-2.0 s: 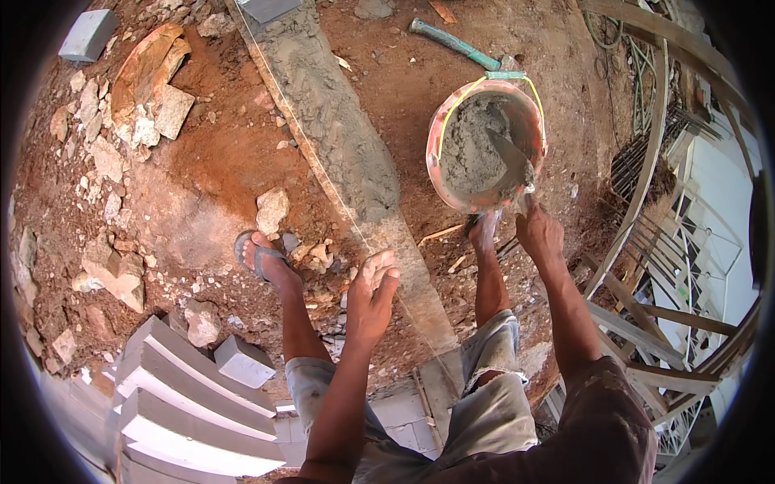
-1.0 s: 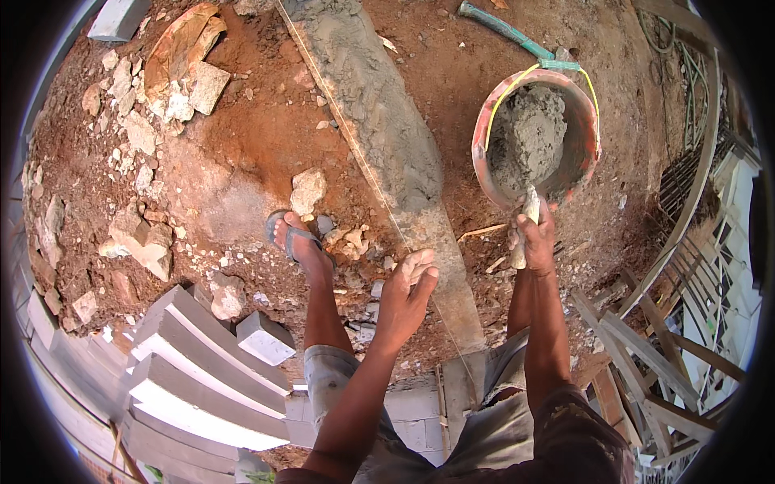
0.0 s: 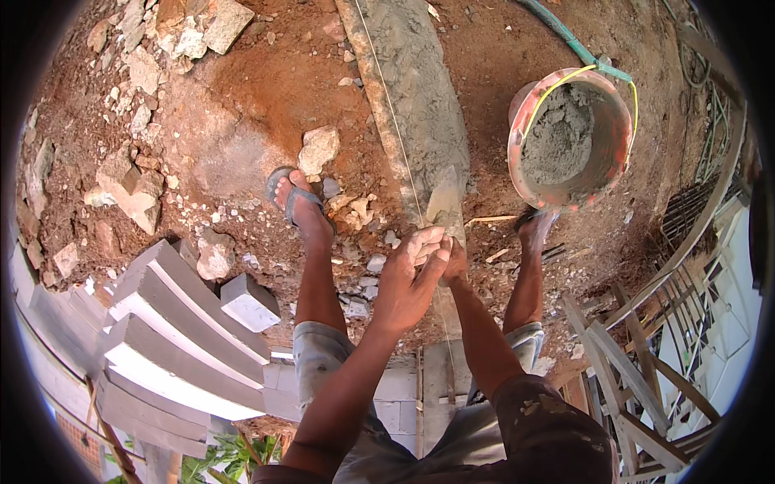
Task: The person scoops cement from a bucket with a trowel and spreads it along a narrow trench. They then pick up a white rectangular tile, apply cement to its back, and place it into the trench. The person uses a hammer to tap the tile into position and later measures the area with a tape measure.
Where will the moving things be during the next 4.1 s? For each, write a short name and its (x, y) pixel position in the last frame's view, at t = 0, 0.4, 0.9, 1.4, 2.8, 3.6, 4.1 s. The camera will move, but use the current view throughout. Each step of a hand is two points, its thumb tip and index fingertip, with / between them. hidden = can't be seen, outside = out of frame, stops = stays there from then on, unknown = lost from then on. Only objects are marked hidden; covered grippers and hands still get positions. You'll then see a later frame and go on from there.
steel trowel with pale handle: (446, 211) (461, 207) (453, 200) (413, 114) (540, 225) (548, 162) (472, 45)
left hand: (441, 253)/(436, 232) (461, 262)/(453, 239) (460, 260)/(452, 236) (457, 257)/(451, 233) (450, 247)/(445, 227) (465, 249)/(456, 232) (442, 236)/(434, 214)
right hand: (446, 239)/(446, 238) (462, 234)/(448, 241) (459, 225)/(463, 228) (423, 139)/(427, 152) (533, 274)/(549, 261) (552, 192)/(546, 191) (451, 90)/(472, 82)

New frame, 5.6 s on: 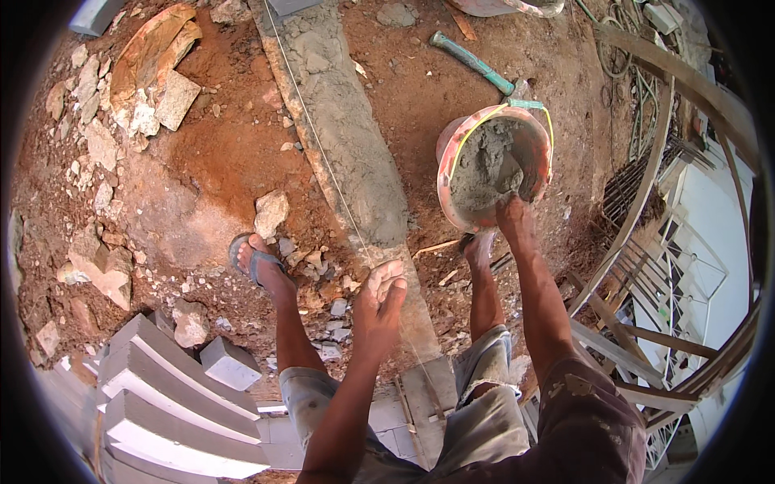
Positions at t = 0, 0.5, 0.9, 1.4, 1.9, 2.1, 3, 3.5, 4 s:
steel trowel with pale handle: (511, 179) (501, 201) (416, 134) (355, 135) (398, 216) (500, 208) (501, 219) (391, 169) (441, 250)
left hand: (402, 280)/(397, 264) (411, 280)/(403, 265) (391, 274)/(376, 253) (378, 276)/(363, 253) (385, 275)/(377, 255) (389, 277)/(381, 257) (388, 271)/(378, 254) (383, 276)/(373, 258) (391, 269)/(383, 250)
right hand: (503, 203)/(512, 205) (511, 228)/(503, 232) (396, 184)/(412, 174) (367, 153)/(378, 153) (419, 245)/(423, 242) (505, 251)/(513, 237) (493, 267)/(490, 256) (383, 217)/(390, 210) (454, 290)/(449, 281)

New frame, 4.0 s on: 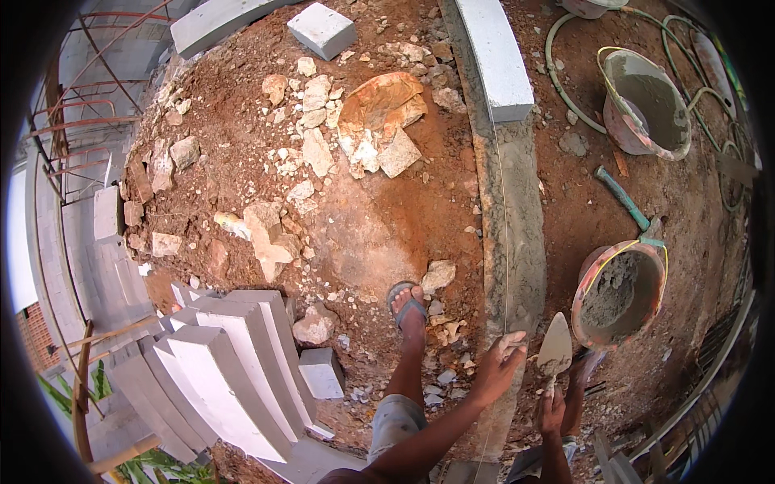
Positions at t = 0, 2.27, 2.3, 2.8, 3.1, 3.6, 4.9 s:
steel trowel with pale handle: (555, 357) hidden hidden hidden hidden hidden (616, 335)
long white rectangular block: (228, 18) (228, 18) (228, 18) (228, 18) (228, 18) (228, 18) outside
left hand: (522, 348)/(520, 333) (245, 381)/(229, 382) (244, 381)/(229, 380) (182, 343)/(192, 342) (152, 283)/(168, 280) (140, 97)/(150, 104) (205, 15)/(205, 26)

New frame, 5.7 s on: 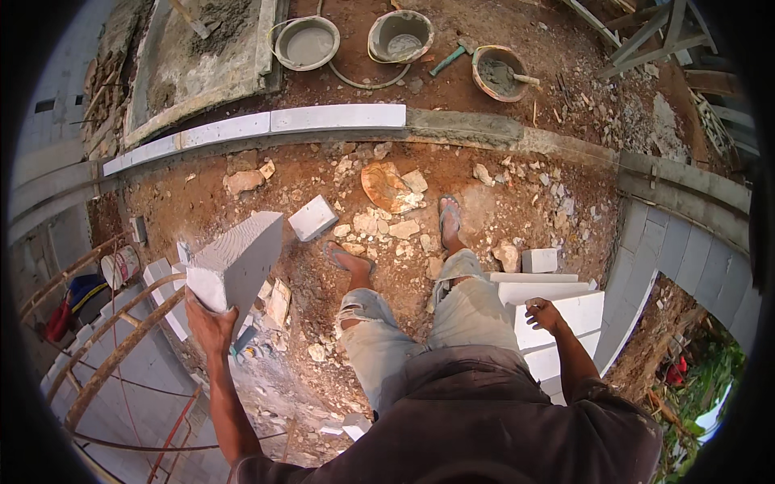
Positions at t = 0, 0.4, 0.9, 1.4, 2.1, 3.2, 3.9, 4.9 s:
steel trowel with pale handle: (517, 77) (517, 77) (517, 77) (517, 77) (517, 77) (513, 81) (500, 30) (338, 33)
long white rectangular block: (239, 264) (338, 234) (468, 206) (493, 228) (489, 255) (492, 242) (487, 238) (475, 265)
left hand: (232, 309)/(186, 284) (328, 295)/(263, 254) (482, 260)/(451, 210) (516, 266)/(481, 242) (514, 272)/(481, 284) (514, 302)/(495, 322) (501, 281)/(484, 299) (496, 341)/(500, 345)
right hand: (529, 309)/(526, 307) (586, 284)/(583, 284) (620, 278)/(616, 276) (644, 275)/(641, 276) (661, 146)/(657, 140) (521, 95)/(519, 84) (513, 60)/(515, 51) (355, 30)/(354, 23)

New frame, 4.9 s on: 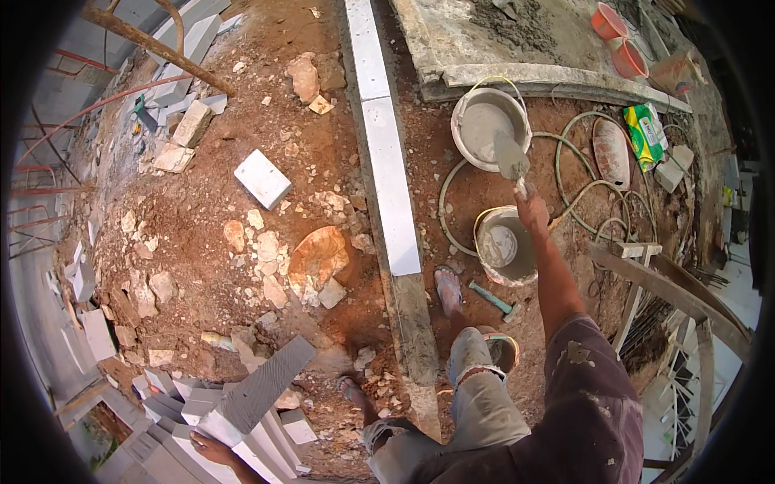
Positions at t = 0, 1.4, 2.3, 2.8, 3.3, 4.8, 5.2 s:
steel trowel with pale handle: (515, 167) (329, 272) (240, 436) (445, 254) (512, 134) (271, 416) (286, 376)
long white rectangular block: (258, 390) (245, 412) (245, 427) (272, 410) (281, 397) (272, 430) (281, 427)
left hand: (193, 430)/(194, 430) (204, 427)/(210, 408) (217, 458)/(211, 433) (273, 462)/(235, 441) (266, 470)/(239, 452) outside/(247, 469) outside/(250, 475)
right hand: (521, 193)/(530, 187) (395, 307)/(393, 281) (273, 454)/(253, 439) (472, 285)/(477, 274) (511, 153)/(521, 146) (293, 414)/(279, 408) (307, 376)/(297, 369)

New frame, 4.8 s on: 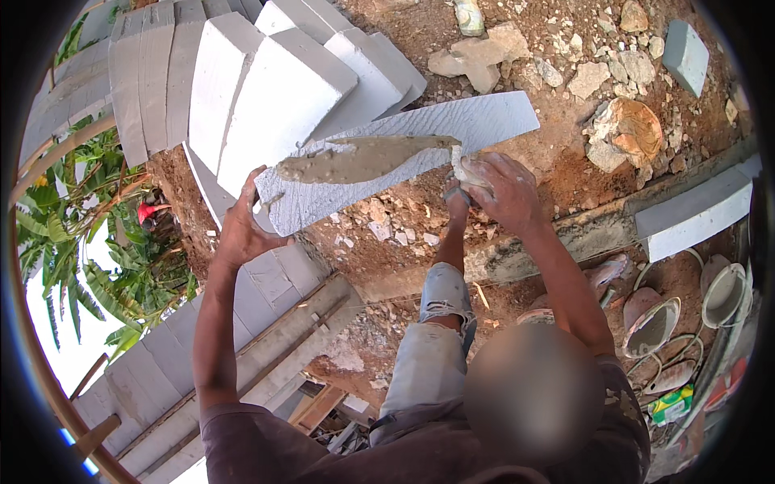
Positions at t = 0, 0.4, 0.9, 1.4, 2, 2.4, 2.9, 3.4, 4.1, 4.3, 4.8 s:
steel trowel with pale handle: (430, 148) (494, 130) (517, 116) (467, 180) (534, 147) (489, 188) (452, 308) (532, 145) (543, 161) (479, 202) (437, 144)
long white rectangular block: (394, 157) (396, 162) (397, 160) (402, 162) (414, 161) (425, 164) (468, 147) (467, 143) (448, 146) (458, 146) (461, 146)
left hand: (292, 240)/(265, 166) (291, 250)/(254, 175) (289, 251)/(259, 181) (301, 259)/(265, 180) (301, 259)/(264, 178) (319, 262)/(290, 163) (346, 249)/(319, 133) (337, 242)/(298, 122) (331, 233)/(293, 110) (332, 233)/(296, 109) (341, 235)/(291, 111)
right hand: (474, 191)/(470, 161) (522, 171)/(524, 149) (539, 160)/(543, 143) (500, 233)/(505, 209) (553, 168)/(541, 171) (526, 216)/(508, 225) (502, 350)/(487, 330) (508, 190)/(521, 169) (526, 254)/(514, 224) (491, 266)/(458, 258) (424, 253)/(448, 219)

